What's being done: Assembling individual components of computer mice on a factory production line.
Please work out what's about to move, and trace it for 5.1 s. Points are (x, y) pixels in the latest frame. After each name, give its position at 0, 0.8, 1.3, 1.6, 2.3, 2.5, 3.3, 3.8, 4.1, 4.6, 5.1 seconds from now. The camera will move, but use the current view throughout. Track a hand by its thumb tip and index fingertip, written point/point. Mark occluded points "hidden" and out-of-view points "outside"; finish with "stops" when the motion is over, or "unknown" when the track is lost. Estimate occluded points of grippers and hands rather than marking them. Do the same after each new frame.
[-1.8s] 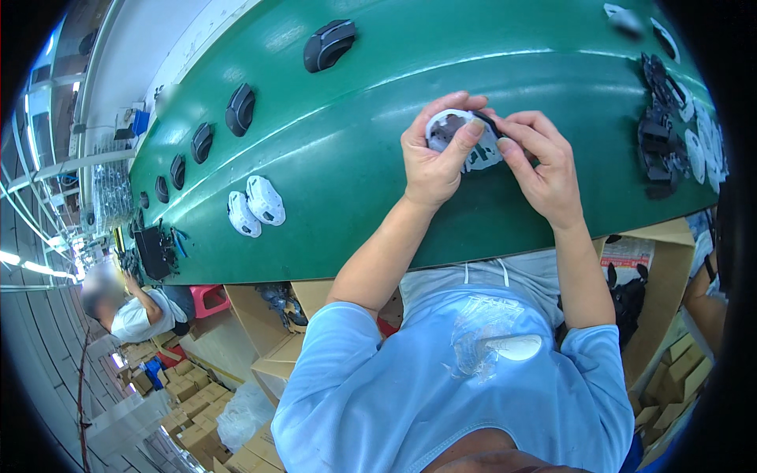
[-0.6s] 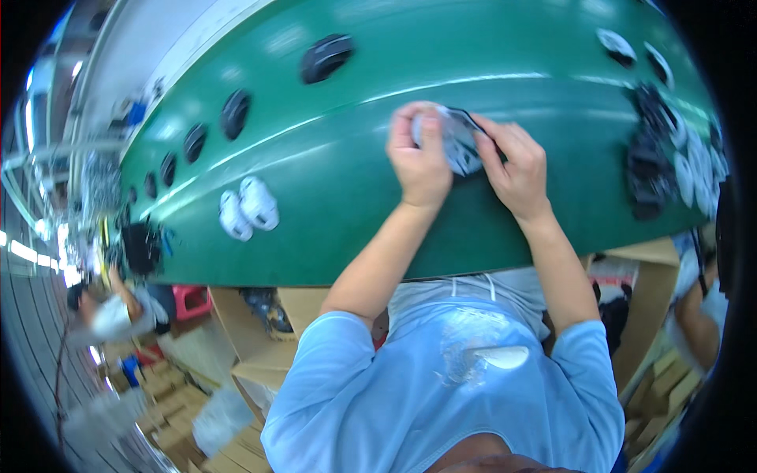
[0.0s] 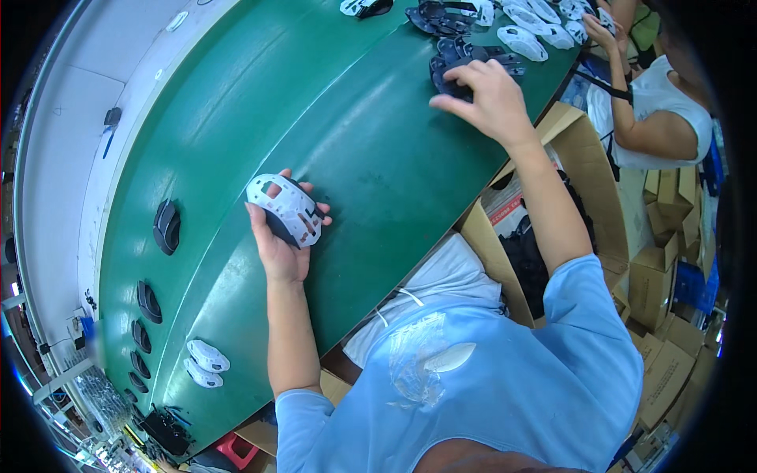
white mouse shell frame: (284, 208) (208, 283) (210, 290) (213, 291) (236, 265) (234, 268) (213, 285) (264, 222) (288, 221) (297, 206) (270, 227)
black mouse top cover: (452, 69) (252, 255) (240, 258) (241, 254) (250, 249) (246, 253) (231, 263) (295, 220) (300, 221) (313, 207) (307, 170)
left hand: (243, 204)/(284, 171) (257, 239)/(264, 183) (269, 254)/(257, 184) (237, 226)/(265, 179) (239, 227)/(260, 185) (232, 228)/(255, 185) (224, 252)/(236, 193) (299, 213)/(274, 186) (268, 212)/(276, 188) (255, 207)/(289, 183) (251, 229)/(270, 181)
right hand: (448, 89)/(454, 75) (310, 227)/(288, 202) (306, 229)/(283, 202) (305, 225)/(295, 182) (307, 246)/(298, 191) (309, 257)/(293, 203) (307, 244)/(299, 205) (318, 226)/(294, 184) (319, 224)/(299, 177) (308, 239)/(301, 183) (338, 183)/(329, 136)

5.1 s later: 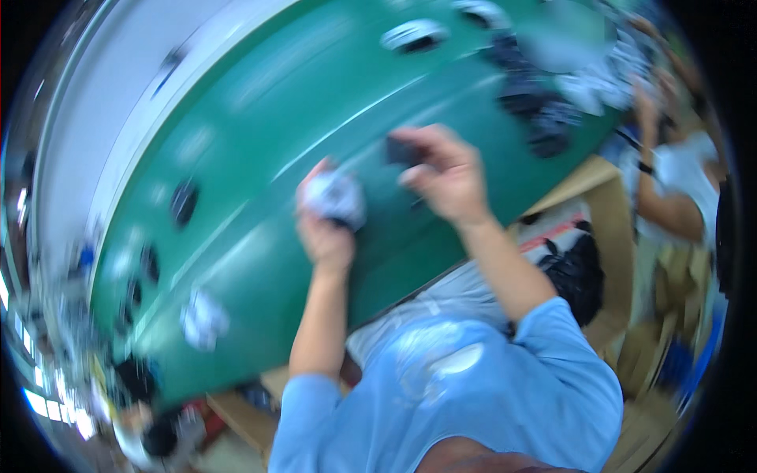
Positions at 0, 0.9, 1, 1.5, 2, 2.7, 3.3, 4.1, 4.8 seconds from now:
white mouse shell frame: (335, 199) (320, 205) (320, 204) (328, 202) (332, 205) (266, 157) (219, 145) stops
black mouse top cover: (405, 151) (319, 202) (318, 200) (328, 200) (331, 203) (266, 155) (219, 145) stops
white mouse shell frame: (414, 35) (414, 35) (414, 35) (414, 35) (414, 35) (414, 35) (386, 43) (358, 162) (338, 204)
black mouse side panel: hidden hidden hidden hidden hidden hidden hidden (576, 209) (361, 192)
left hand: (299, 202)/(324, 163) (282, 195)/(315, 155) (272, 192)/(307, 149) (288, 191)/(316, 157) (299, 192)/(328, 158) (229, 169)/(245, 152) (386, 53)/(349, 16) (376, 184)/(343, 155) (346, 199)/(323, 165)
right hand: (400, 178)/(398, 134) (349, 219)/(336, 182) (353, 212)/(354, 177) (353, 233)/(355, 193) (352, 233)/(350, 188) (353, 166)/(357, 122) (442, 229)/(437, 220) (573, 210)/(571, 204) (383, 185)/(363, 162)

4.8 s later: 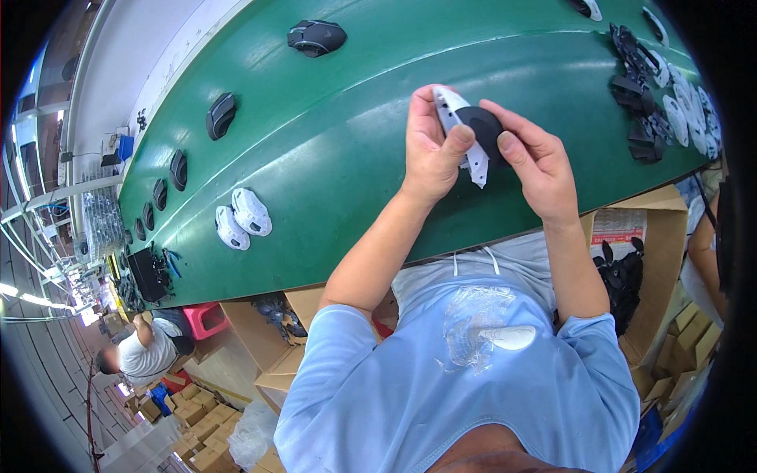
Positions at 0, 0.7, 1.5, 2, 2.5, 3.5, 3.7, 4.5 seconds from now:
white mouse shell frame: (461, 132) (456, 131) (452, 123) (514, 163) (493, 95) (522, 117) (510, 125) (512, 123)
black mouse side panel: (481, 130) (482, 132) (464, 108) (483, 136) (488, 126) (497, 125) (485, 128) hidden
black mouse top cover: (645, 144) (645, 144) (645, 144) (645, 144) (644, 139) (545, 132) (540, 136) (521, 124)
left hand: (469, 132)/(441, 88) (468, 132)/(441, 103) (433, 88)/(437, 86) (462, 91)/(518, 131) (468, 68)/(471, 68) (497, 158)/(518, 129) (500, 125)/(515, 114) (529, 161)/(495, 73)
right hand: (509, 132)/(490, 99) (488, 146)/(480, 107) (474, 125)/(472, 104) (520, 133)/(518, 111) (661, 145)/(667, 139) (522, 145)/(544, 87) (512, 159)/(532, 94) (521, 142)/(516, 94)

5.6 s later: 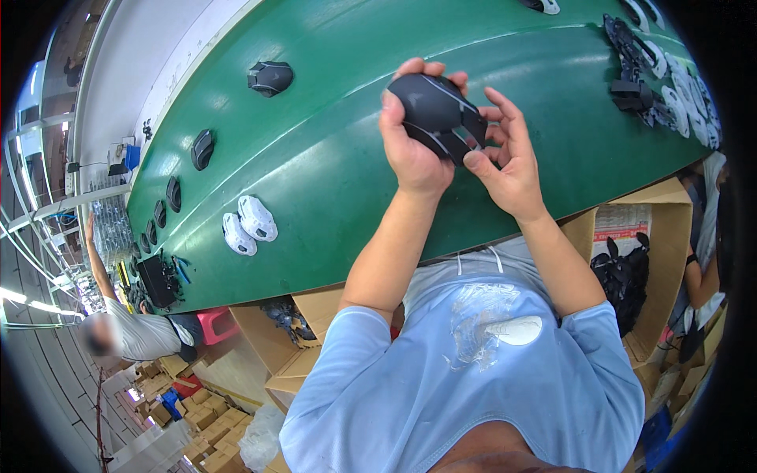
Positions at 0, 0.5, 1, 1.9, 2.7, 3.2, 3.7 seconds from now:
white mouse shell frame: (436, 116) (467, 142) (415, 105) hidden (364, 46) stops
black mouse top cover: (436, 112) (473, 140) (420, 102) hidden (364, 46) stops
white mouse shell frame: (541, 5) (541, 5) (541, 5) (503, 5) (460, 63) (479, 99) (454, 112)
black mouse side panel: hidden hidden hidden hidden (640, 240) (488, 125) (473, 102)
left hand: (378, 94)/(418, 60) (449, 135)/(462, 113) (369, 87)/(391, 83) (509, 15)/outside (488, 77)/(471, 63) (440, 63)/(488, 64) (445, 88)/(432, 73)
right hand: (463, 156)/(486, 95) (472, 157)/(478, 115) (445, 129)/(441, 87) (575, 183)/(572, 176) (639, 239)/(642, 231) (505, 130)/(505, 118) (484, 115)/(477, 81)

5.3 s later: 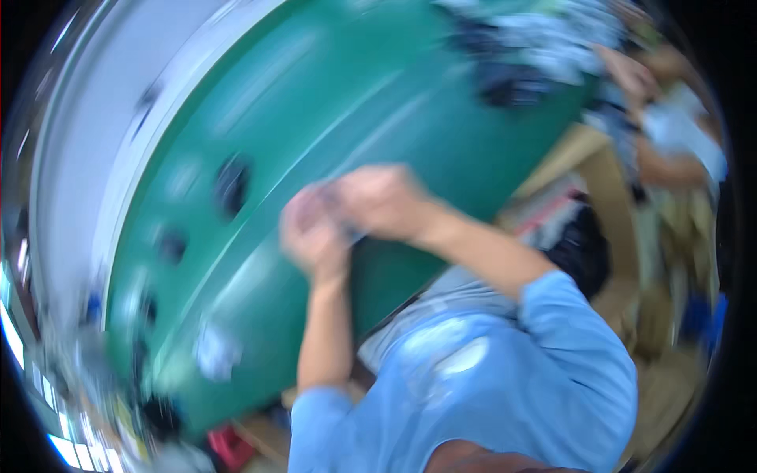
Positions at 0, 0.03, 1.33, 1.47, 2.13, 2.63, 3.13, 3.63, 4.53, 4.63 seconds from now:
white mouse shell frame: (335, 207) (333, 212) (328, 198) (328, 207) (332, 204) (333, 204) (319, 218) stops
black mouse side panel: hidden hidden (325, 217) (317, 227) (329, 226) (331, 226) (344, 228) (340, 225) hidden hidden
black mouse top cover: (506, 85) (506, 85) (506, 85) (506, 85) (505, 76) (516, 74) (317, 195) (319, 202) (310, 209) (314, 211)
left hand: (316, 193)/(320, 188) (309, 201)/(314, 195) (291, 196)/(309, 175) (283, 195)/(310, 171) (307, 190)/(324, 164) (314, 186)/(330, 163) (288, 225)/(319, 163) (298, 228)/(314, 165) (268, 200)/(303, 162) (271, 201)/(305, 166)
right hand: (340, 204)/(344, 197) (333, 214)/(342, 209) (338, 233)/(324, 211) (382, 206)/(370, 188) (498, 86)/(506, 69) (515, 83)/(514, 59) (345, 210)/(334, 173) (355, 205)/(339, 176) (342, 210)/(338, 158) (345, 217)/(337, 166)

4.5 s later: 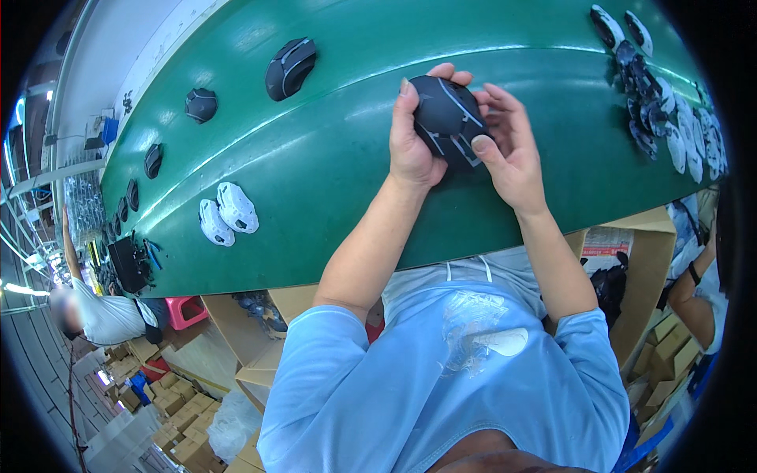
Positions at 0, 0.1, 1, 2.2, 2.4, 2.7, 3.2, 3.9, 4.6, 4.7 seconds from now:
white mouse shell frame: (448, 121) (449, 126) (458, 120) (348, 19) (344, 7) stops
black mouse top cover: (448, 116) (449, 121) (458, 119) (348, 16) (344, 7) stops
white mouse shell frame: (607, 26) (607, 26) (607, 26) (607, 26) (607, 26) (607, 26) (607, 26) (572, 8) (472, 58) (460, 66)
black mouse side panel: hidden hidden hidden hidden hidden hidden hidden (576, 253) (612, 115) (520, 71)
left hand: (397, 81)/(450, 68) (397, 85)/(448, 73) (434, 132)/(442, 112) (332, 32)/(359, 40) (325, 49)/(346, 60) (344, 49)/(363, 66) (551, 24)/(546, 5) (581, 19)/outside (481, 33)/(489, 33) (456, 41)/(470, 35)
right hand: (472, 136)/(486, 86) (468, 145)/(479, 93) (450, 141)/(448, 96) unknown

